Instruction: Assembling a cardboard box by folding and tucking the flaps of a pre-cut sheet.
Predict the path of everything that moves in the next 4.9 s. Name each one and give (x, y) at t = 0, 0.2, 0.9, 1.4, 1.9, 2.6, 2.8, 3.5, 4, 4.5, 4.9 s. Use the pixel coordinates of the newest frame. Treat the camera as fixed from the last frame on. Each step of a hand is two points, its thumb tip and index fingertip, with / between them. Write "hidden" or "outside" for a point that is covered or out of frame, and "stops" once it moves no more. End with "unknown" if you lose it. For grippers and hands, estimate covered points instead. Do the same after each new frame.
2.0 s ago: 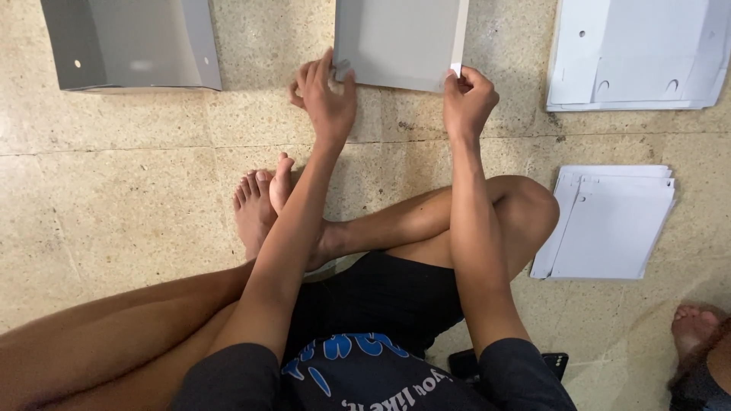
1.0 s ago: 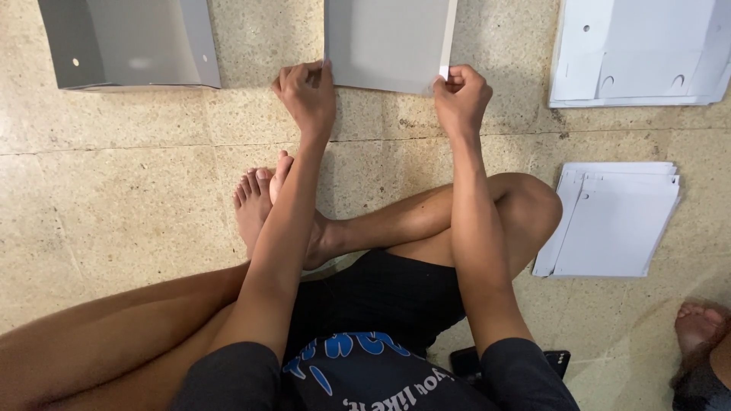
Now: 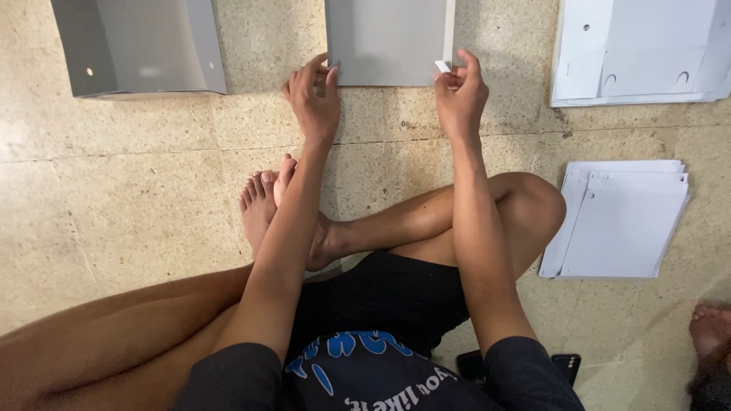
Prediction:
shallow grey cardboard box lid: (389, 35) (388, 30) (420, 19) (386, 53) (367, 115) (367, 98) (362, 93) (378, 66) (375, 61) (373, 65) (373, 70)
left hand: (338, 68)/(328, 57) (358, 79)/(334, 56) (395, 104)/(400, 112) (423, 132)/(422, 124) (408, 171)/(411, 163) (408, 160)/(407, 154) (406, 158)/(405, 150) (420, 122)/(424, 120) (405, 131)/(410, 114) (407, 127)/(410, 119) (409, 128)/(415, 127)
right hand: (439, 76)/(461, 50) (448, 83)/(467, 42) (461, 57)/(504, 38) (426, 98)/(418, 94) (411, 172)/(413, 162) (410, 145)/(414, 145) (407, 141)/(406, 148) (431, 128)/(422, 131) (415, 130)/(407, 133) stops

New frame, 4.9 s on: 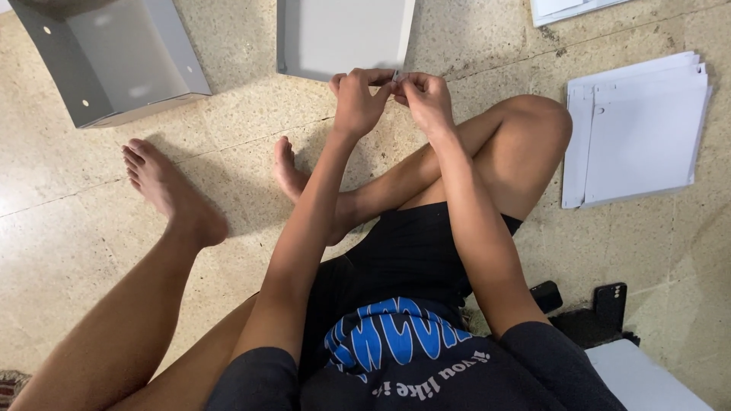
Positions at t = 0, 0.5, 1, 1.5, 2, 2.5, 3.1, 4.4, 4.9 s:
shallow grey cardboard box lid: (345, 31) (341, 34) (328, 45) (329, 48) (329, 46) (355, 39) (351, 54) (329, 90) (326, 86)
left hand: (394, 81)/(400, 79) (391, 78)/(397, 81) (387, 79)/(391, 76) (385, 76)/(391, 72) (378, 86)/(391, 90) (380, 103)/(385, 114) (380, 130)/(372, 127) (393, 67)/(403, 64) (396, 66)/(403, 63)
right hand: (399, 76)/(392, 84) (398, 78)/(392, 82) (391, 82)/(389, 76) (389, 85)/(393, 77) (393, 88)/(388, 80) (412, 66)/(402, 69) (418, 62)/(432, 32) (400, 69)/(405, 55) (402, 64)/(405, 53)

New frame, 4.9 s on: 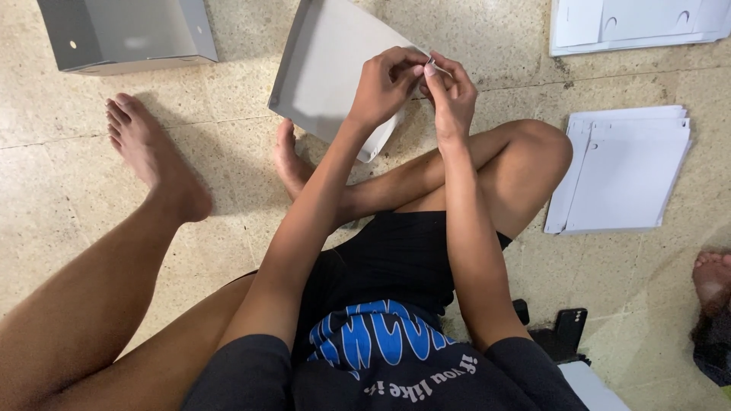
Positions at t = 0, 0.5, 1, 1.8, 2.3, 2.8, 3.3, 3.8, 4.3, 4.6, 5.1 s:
shallow grey cardboard box lid: (347, 74) (345, 73) (351, 72) (350, 73) (350, 72) (343, 72) (348, 76) (350, 74) (350, 69) (349, 55) (359, 43)
left hand: (423, 68)/(431, 66) (416, 62)/(425, 59) (422, 64)/(430, 62) (424, 66)/(429, 68) (424, 65)/(431, 68) (416, 69)/(423, 60) (423, 67)/(426, 58) (426, 71)/(430, 61) (421, 70)/(434, 66) (426, 76)/(438, 65) (399, 94)/(415, 91)
right hand: (428, 67)/(431, 56) (425, 73)/(426, 66) (435, 66)/(430, 67) (431, 66)/(429, 69) (433, 68)/(428, 69) (423, 73)/(429, 62) (432, 75)/(432, 62) (427, 72)/(436, 58) (425, 70)/(439, 52) (431, 74)/(442, 52) (411, 91)/(433, 73)

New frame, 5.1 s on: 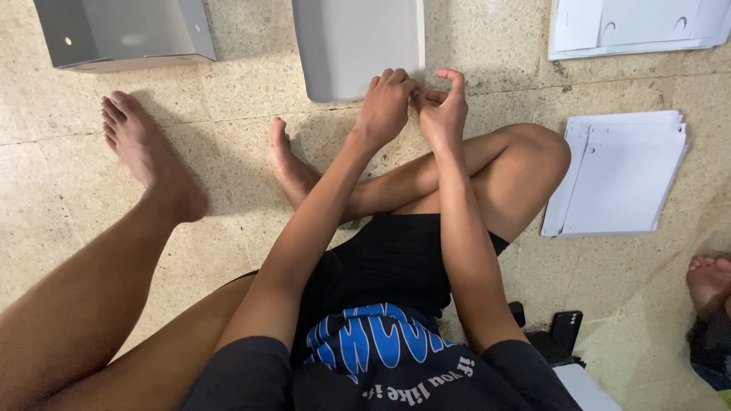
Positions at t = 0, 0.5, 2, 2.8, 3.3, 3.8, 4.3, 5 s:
shallow grey cardboard box lid: (360, 43) (361, 40) (367, 34) (373, 29) (373, 29) (373, 29) (374, 24) (379, 15)
left hand: (399, 95)/(415, 93) (401, 93)/(406, 96) (389, 90)/(401, 93) stops
right hand: (411, 93)/(434, 75) (413, 98)/(412, 94) (415, 93)/(413, 96) (419, 92)/(415, 96) (414, 96)/(414, 97) (411, 96)/(414, 98) (416, 95)/(412, 99) (427, 107)/(418, 101)

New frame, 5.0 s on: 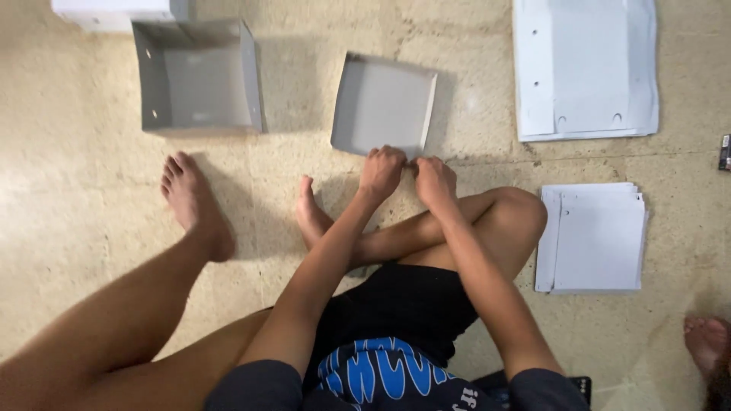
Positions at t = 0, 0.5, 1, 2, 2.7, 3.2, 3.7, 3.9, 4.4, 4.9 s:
shallow grey cardboard box lid: (385, 107) (385, 112) (400, 96) (394, 100) (396, 96) (391, 98) (393, 95) (393, 96) (394, 91) (402, 79)
left hand: (400, 162)/(400, 166) (400, 162)/(397, 162) (340, 147)/(344, 134) (337, 146)/(358, 132) (344, 139)/(332, 105) (350, 139)/(338, 123) (351, 139)/(341, 118) (352, 139)/(341, 118) (349, 132)/(335, 108) (368, 146)/(361, 109)
right hand: (422, 171)/(415, 168) (419, 162)/(416, 158) (418, 149)/(421, 150) (418, 155)/(420, 155) (415, 152)/(433, 129) (414, 152)/(422, 136) (414, 148)/(420, 136) (417, 148)/(425, 133) (412, 151)/(414, 130) (397, 154)/(398, 136)

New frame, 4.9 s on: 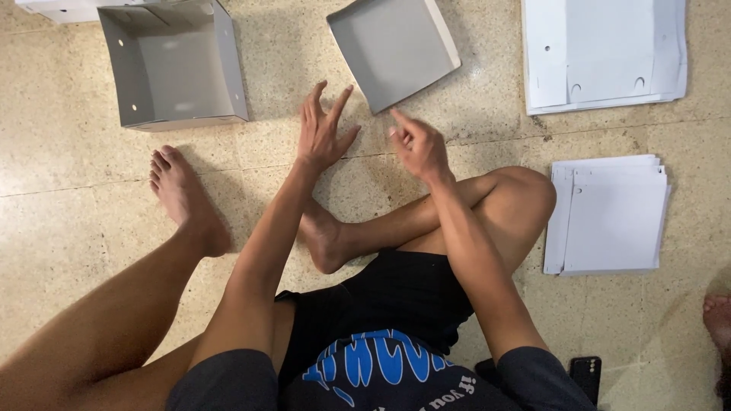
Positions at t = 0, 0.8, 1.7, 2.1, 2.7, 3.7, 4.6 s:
shallow grey cardboard box lid: (394, 48) (394, 48) (381, 66) (383, 64) (395, 61) (385, 54) (376, 63)
left hand: (360, 127)/(349, 86) (350, 125)/(332, 89) (347, 117)/(339, 101) (346, 113)/(338, 99) (343, 114)/(334, 84) (373, 148)/(385, 115) (338, 115)/(330, 102)
right hand: (390, 134)/(391, 115) (417, 127)/(454, 83) (415, 121)/(426, 103) (415, 120)/(429, 105) (426, 116)/(431, 113) (424, 127)/(435, 88) (410, 122)/(420, 103)

